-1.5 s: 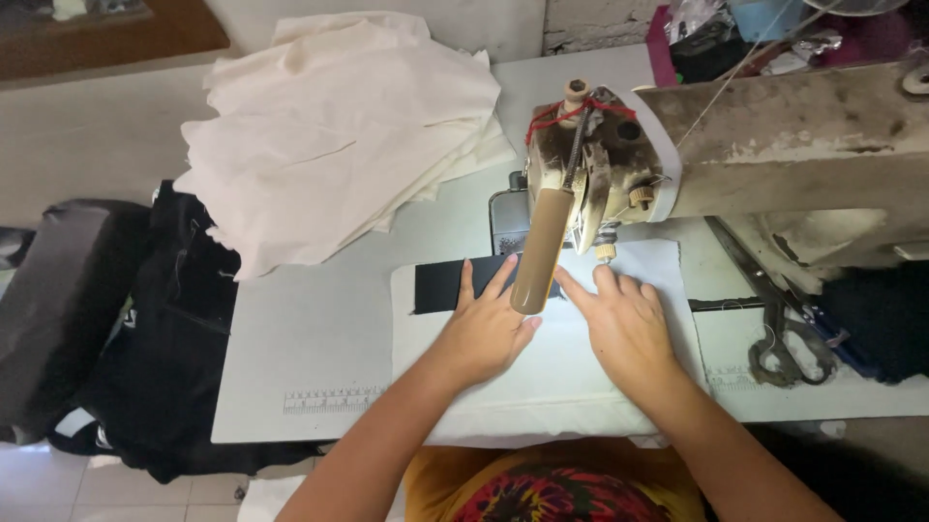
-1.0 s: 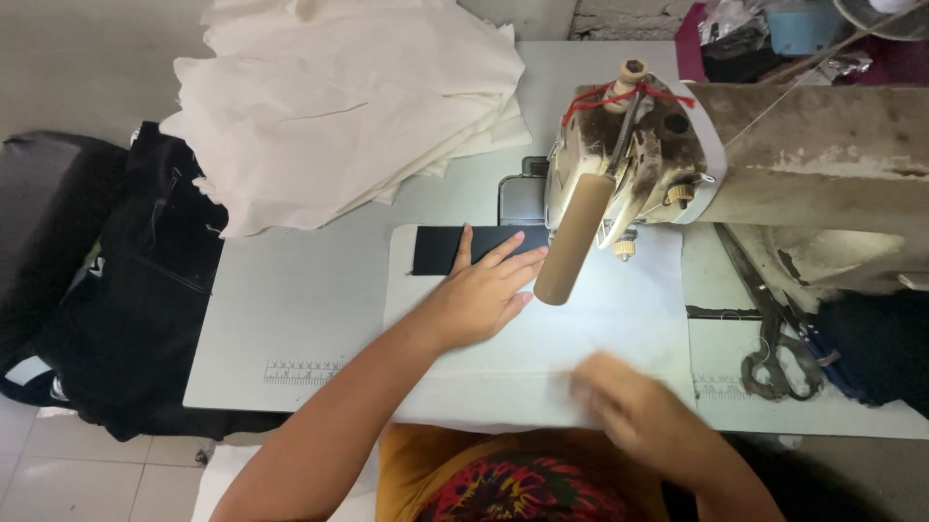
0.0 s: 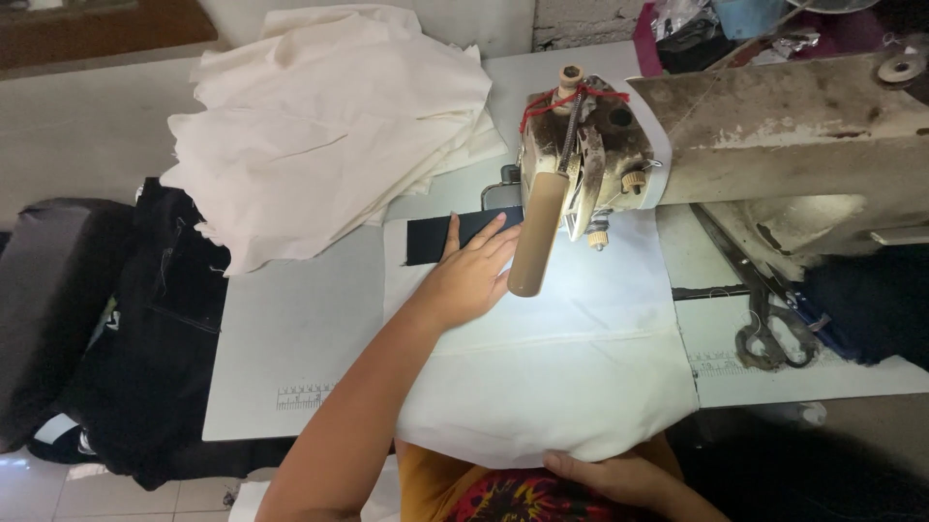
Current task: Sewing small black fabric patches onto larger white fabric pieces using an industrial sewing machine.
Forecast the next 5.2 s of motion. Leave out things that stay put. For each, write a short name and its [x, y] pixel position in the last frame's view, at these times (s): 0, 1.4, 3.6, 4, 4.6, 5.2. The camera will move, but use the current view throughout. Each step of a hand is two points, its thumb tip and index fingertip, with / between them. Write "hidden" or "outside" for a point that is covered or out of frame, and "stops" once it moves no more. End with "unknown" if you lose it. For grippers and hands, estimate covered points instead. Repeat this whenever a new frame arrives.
white fabric piece: [540, 334] [641, 314] [678, 235] [621, 242] [487, 195] [474, 171]
black fabric patch: [472, 235] [525, 322] [505, 163] [507, 253] [486, 259] [485, 236]
left hand: [514, 268]/[529, 239] [530, 355]/[542, 319] [526, 228]/[543, 189] [478, 246]/[473, 226] [503, 293]/[541, 286] [511, 272]/[533, 270]
right hand: [548, 453]/[543, 424] [600, 401]/[550, 367] unknown

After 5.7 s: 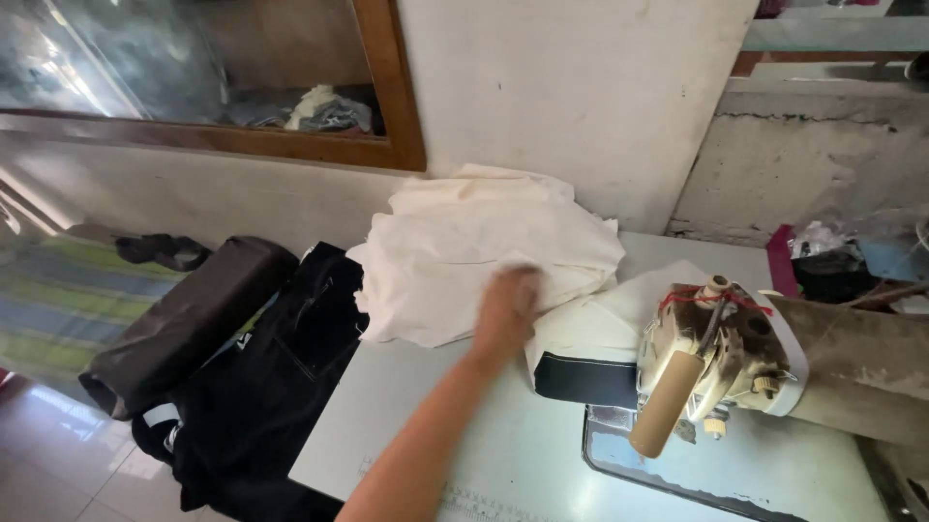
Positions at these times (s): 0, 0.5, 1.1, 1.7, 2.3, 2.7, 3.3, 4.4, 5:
white fabric piece: [486, 261] [499, 284] outside [593, 513] [580, 513] stops
left hand: [539, 298]/[536, 291] [512, 370]/[524, 365] outside outside/[610, 478] [644, 500]/[652, 498] [655, 490]/[657, 495] [646, 470]/[650, 477] [624, 483]/[629, 490] [648, 489]/[672, 463]

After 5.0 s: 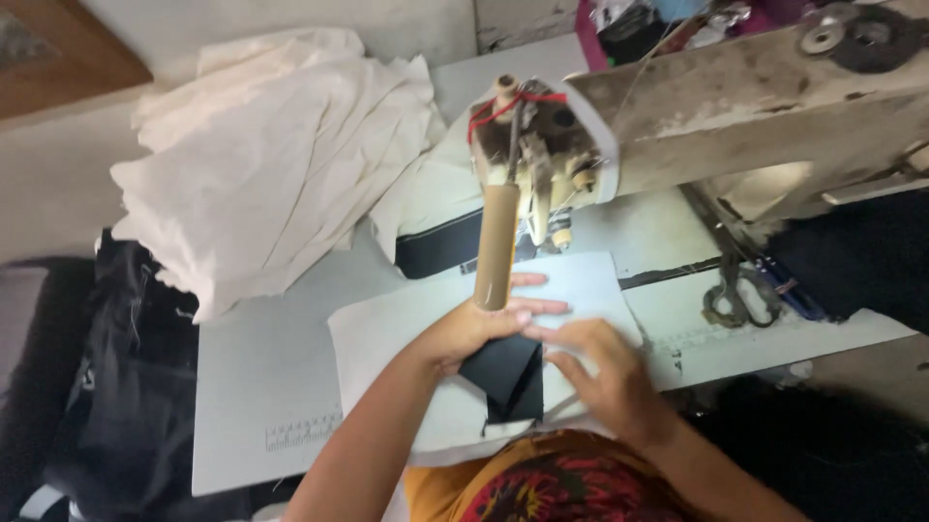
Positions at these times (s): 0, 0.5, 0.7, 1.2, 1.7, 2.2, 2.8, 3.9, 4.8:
white fabric piece: [472, 362] [472, 362] [472, 362] [472, 362] [472, 362] [472, 362] [433, 378] [428, 371] [426, 355]
black fabric patch: [508, 377] [553, 349] [541, 325] [529, 290] [527, 286] [524, 281] [458, 310] [452, 291] [442, 263]
left hand: [528, 317]/[546, 281] [535, 323]/[545, 284] [529, 313]/[530, 293] [473, 298]/[476, 255] [464, 292]/[468, 255] [529, 287]/[533, 280] [416, 330]/[396, 311] [505, 324]/[501, 306] [496, 296]/[502, 260]
right hand: [549, 370]/[542, 349] [576, 299]/[583, 299] [585, 306]/[606, 272] [594, 299]/[586, 293] [594, 292]/[586, 277] [590, 297]/[583, 278] [574, 317]/[527, 306] [584, 296]/[524, 281] [565, 470]/[566, 473]

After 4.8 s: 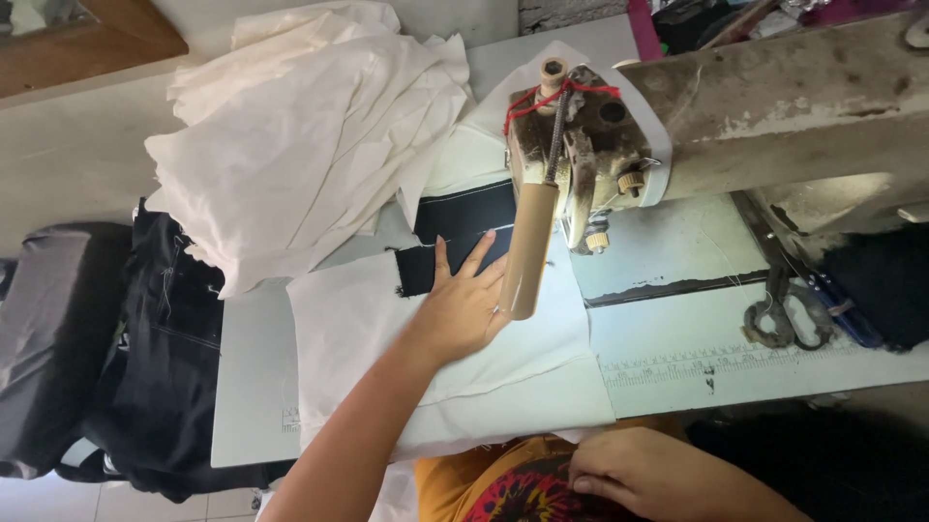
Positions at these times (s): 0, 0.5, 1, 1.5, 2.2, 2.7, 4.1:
white fabric piece: [443, 355] [455, 354] [662, 367] [679, 342] [668, 342] [676, 327] [691, 321]
black fabric patch: [464, 261] [467, 243] [532, 329] [538, 326] [521, 320] [530, 323] [523, 258]
left hand: [518, 299]/[527, 261] [507, 281]/[521, 239] [541, 312]/[522, 282] [516, 299]/[536, 264] [503, 285]/[520, 262] [508, 295]/[528, 270] [525, 327]/[550, 312]
right hand: [577, 485]/[578, 487] [543, 462]/[547, 441] [805, 336]/[838, 312] [619, 375]/[612, 339] [552, 388]/[538, 369] [567, 382]/[548, 366] [618, 316]/[559, 316]

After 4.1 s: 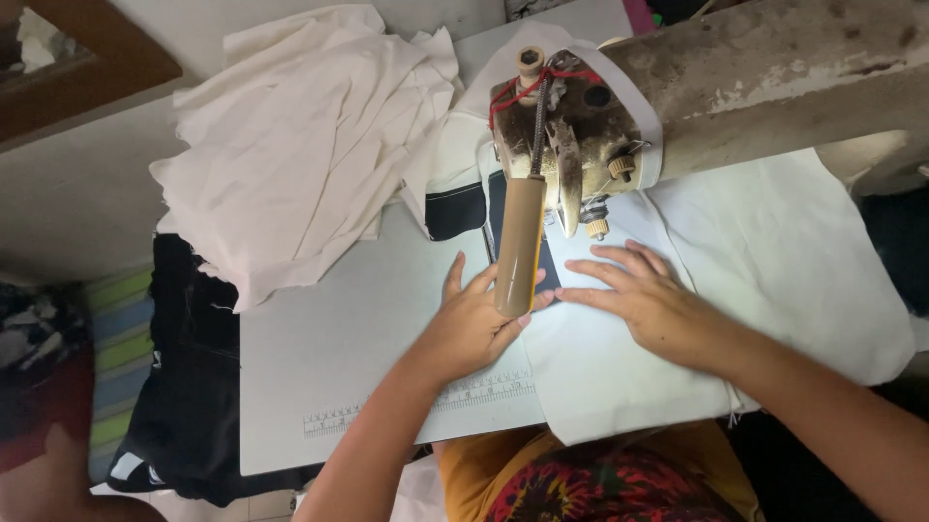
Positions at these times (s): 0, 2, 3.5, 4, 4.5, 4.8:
white fabric piece: [457, 148] [454, 93] [305, 289] stops
white fabric piece: [697, 297] [652, 250] [454, 152] [447, 151] [437, 159] [473, 175]
black fabric patch: [523, 246] [467, 205] [480, 224] [476, 212] [469, 233] [496, 238]
small thread snips: hidden hidden hidden hidden [591, 277] [561, 270]
left hand: [529, 316]/[553, 299] [505, 236]/[487, 202] [513, 242]/[523, 212] [513, 234]/[513, 195] [512, 236]/[498, 208] [524, 242]/[483, 247]

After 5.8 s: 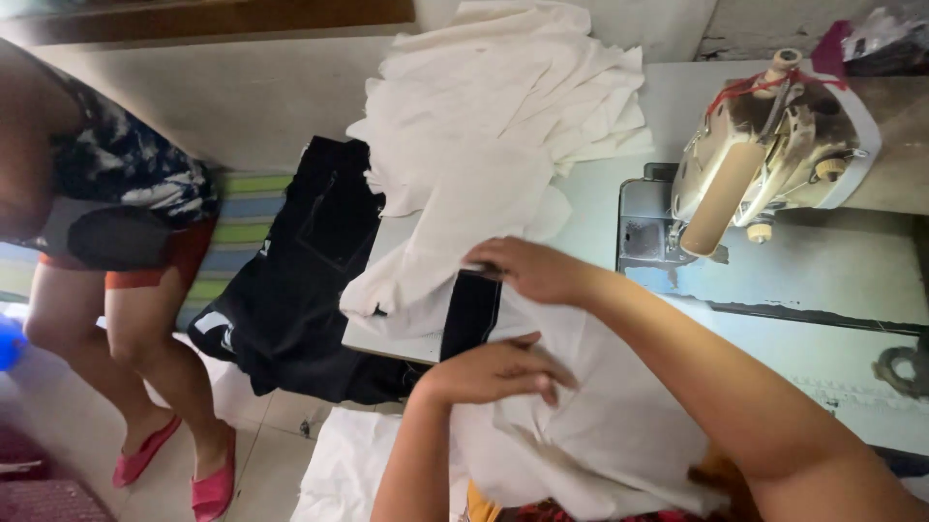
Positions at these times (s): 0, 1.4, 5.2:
white fabric piece: [464, 232] [550, 233] [331, 454]
black fabric patch: [380, 310] [530, 329] outside
black fabric patch: [469, 312] [579, 371] hidden
left hand: [556, 383]/[570, 389] [585, 387]/[575, 332] [480, 111]/[480, 99]
right hand: [505, 268]/[466, 259] [612, 356]/[612, 353] unknown

